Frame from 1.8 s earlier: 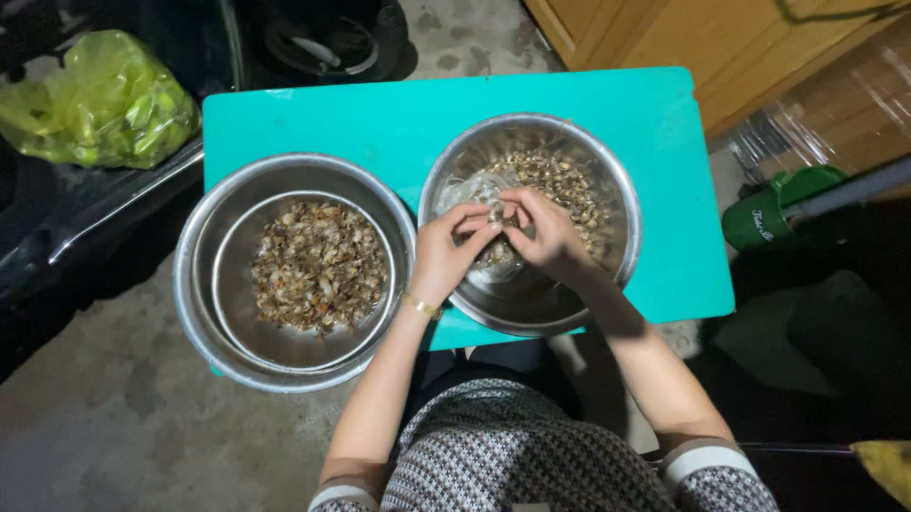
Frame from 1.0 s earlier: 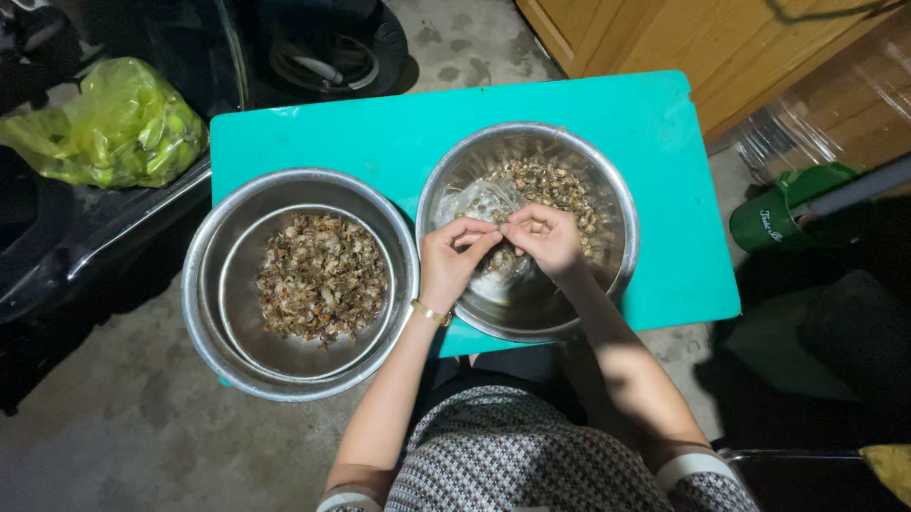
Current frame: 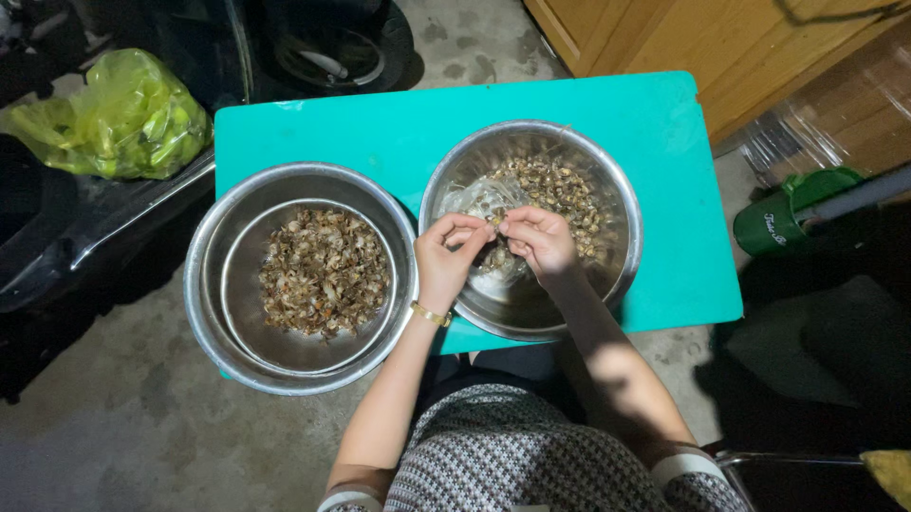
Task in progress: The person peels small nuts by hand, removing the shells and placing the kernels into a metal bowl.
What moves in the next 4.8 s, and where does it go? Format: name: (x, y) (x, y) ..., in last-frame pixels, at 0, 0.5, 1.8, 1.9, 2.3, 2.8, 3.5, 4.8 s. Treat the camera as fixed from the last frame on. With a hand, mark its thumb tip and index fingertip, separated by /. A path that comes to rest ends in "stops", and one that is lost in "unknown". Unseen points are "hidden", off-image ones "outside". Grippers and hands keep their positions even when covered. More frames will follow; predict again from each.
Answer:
small brown nut: (497, 223) (449, 236) hidden hidden hidden hidden hidden hidden
left hand: (487, 231)/(482, 224) (435, 241)/(432, 233) (486, 234)/(483, 207) (493, 232)/(488, 207) (500, 227)/(492, 223) (501, 229)/(495, 226) (513, 235)/(509, 219) (498, 237)/(499, 233)
right hand: (509, 227)/(506, 219) (511, 228)/(506, 222) (533, 221)/(524, 212) (527, 224)/(522, 218) (515, 228)/(515, 217) (513, 224)/(514, 216) (515, 226)/(519, 213) (516, 236)/(521, 224)

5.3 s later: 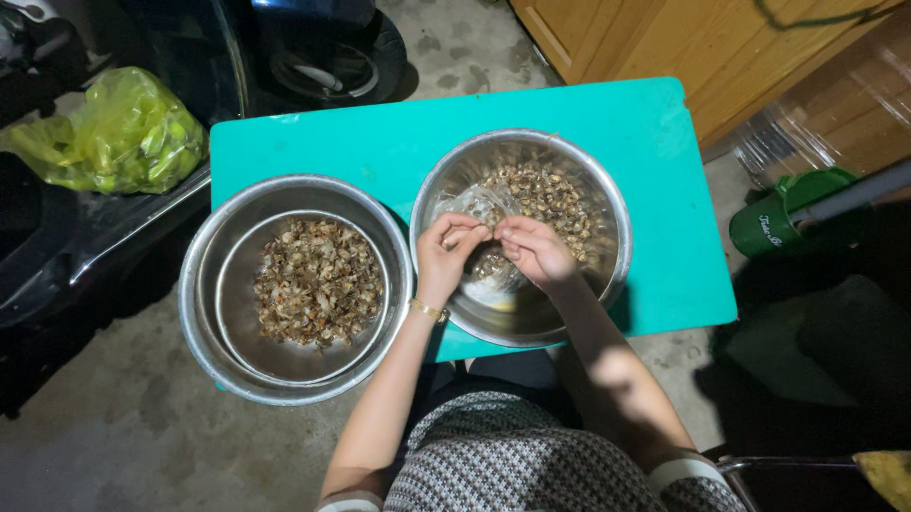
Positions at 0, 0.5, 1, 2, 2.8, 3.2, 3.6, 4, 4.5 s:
clear plastic bag: (484, 213) (484, 213) (484, 213) (464, 214) (470, 229) (469, 239) (473, 240) (488, 247) (487, 256)
small brown nut: (491, 230) (499, 226) (404, 205) hidden hidden hidden hidden hidden hidden
left hand: (483, 231)/(478, 224) (492, 233)/(485, 232) (402, 221)/(401, 218) (469, 245)/(474, 237) (460, 243)/(468, 228) (451, 235)/(455, 218) (456, 242)/(462, 233) (457, 246)/(462, 239) (460, 253)/(464, 246)
right hand: (510, 230)/(499, 228) (512, 229)/(507, 226) (532, 220)/(530, 214) (511, 246)/(514, 242) (512, 238)/(510, 237) (484, 224)/(478, 222) (570, 213)/(554, 193) (526, 229)/(540, 215) (522, 220)/(526, 215)

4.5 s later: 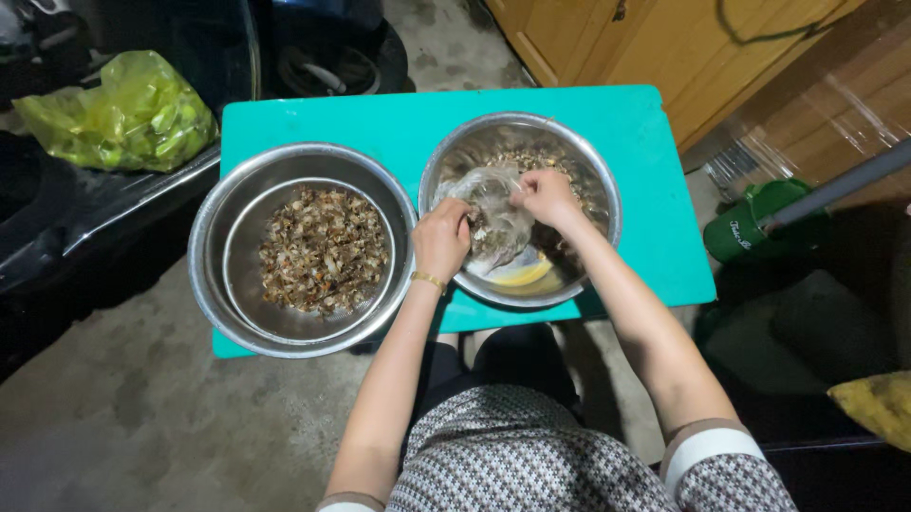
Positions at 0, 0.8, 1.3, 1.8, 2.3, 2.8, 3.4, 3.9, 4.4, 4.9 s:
clear plastic bag: (492, 213) (483, 182) (482, 179) (479, 165) (478, 158) (494, 141) stops
small brown nut: hidden hidden hidden hidden (506, 204) (489, 186) (487, 192) (486, 202) (482, 204) (481, 195)
left hand: (464, 219)/(468, 212) (463, 212)/(471, 203) (470, 220)/(473, 219) (475, 232)/(476, 231) (485, 234)/(478, 232) (480, 192)/(477, 184) (479, 197)/(471, 189) (483, 202)/(481, 200) (475, 204)/(472, 202) (474, 198)/(467, 195)
right hand: (517, 202)/(521, 198) (522, 236)/(504, 224) (537, 264)/(518, 259) (512, 202)/(508, 202) (513, 212)/(508, 204) (487, 194)/(492, 186) (500, 195)/(498, 182) (491, 206)/(495, 199) (498, 208)/(499, 209) (496, 202)/(491, 194)

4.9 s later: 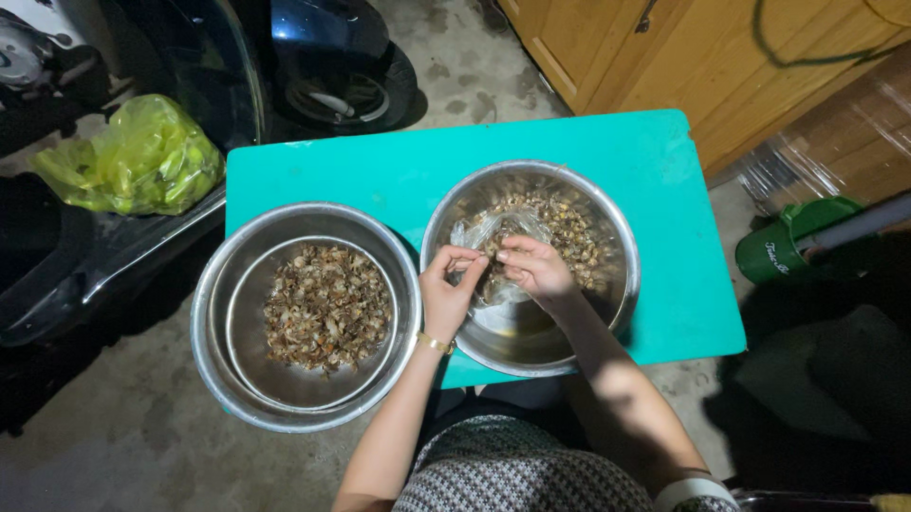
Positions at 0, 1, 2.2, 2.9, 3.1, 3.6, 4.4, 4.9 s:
left hand: (483, 260)/(476, 256) (473, 265)/(467, 264) (499, 259)/(493, 240) (493, 256)/(488, 251) stops
right hand: (507, 255)/(502, 246) (526, 248)/(520, 242) (519, 244)/(514, 239) (510, 252)/(510, 249) (514, 250)/(513, 248) (521, 245)/(519, 247) (516, 250)/(513, 254) (516, 252)/(511, 255)

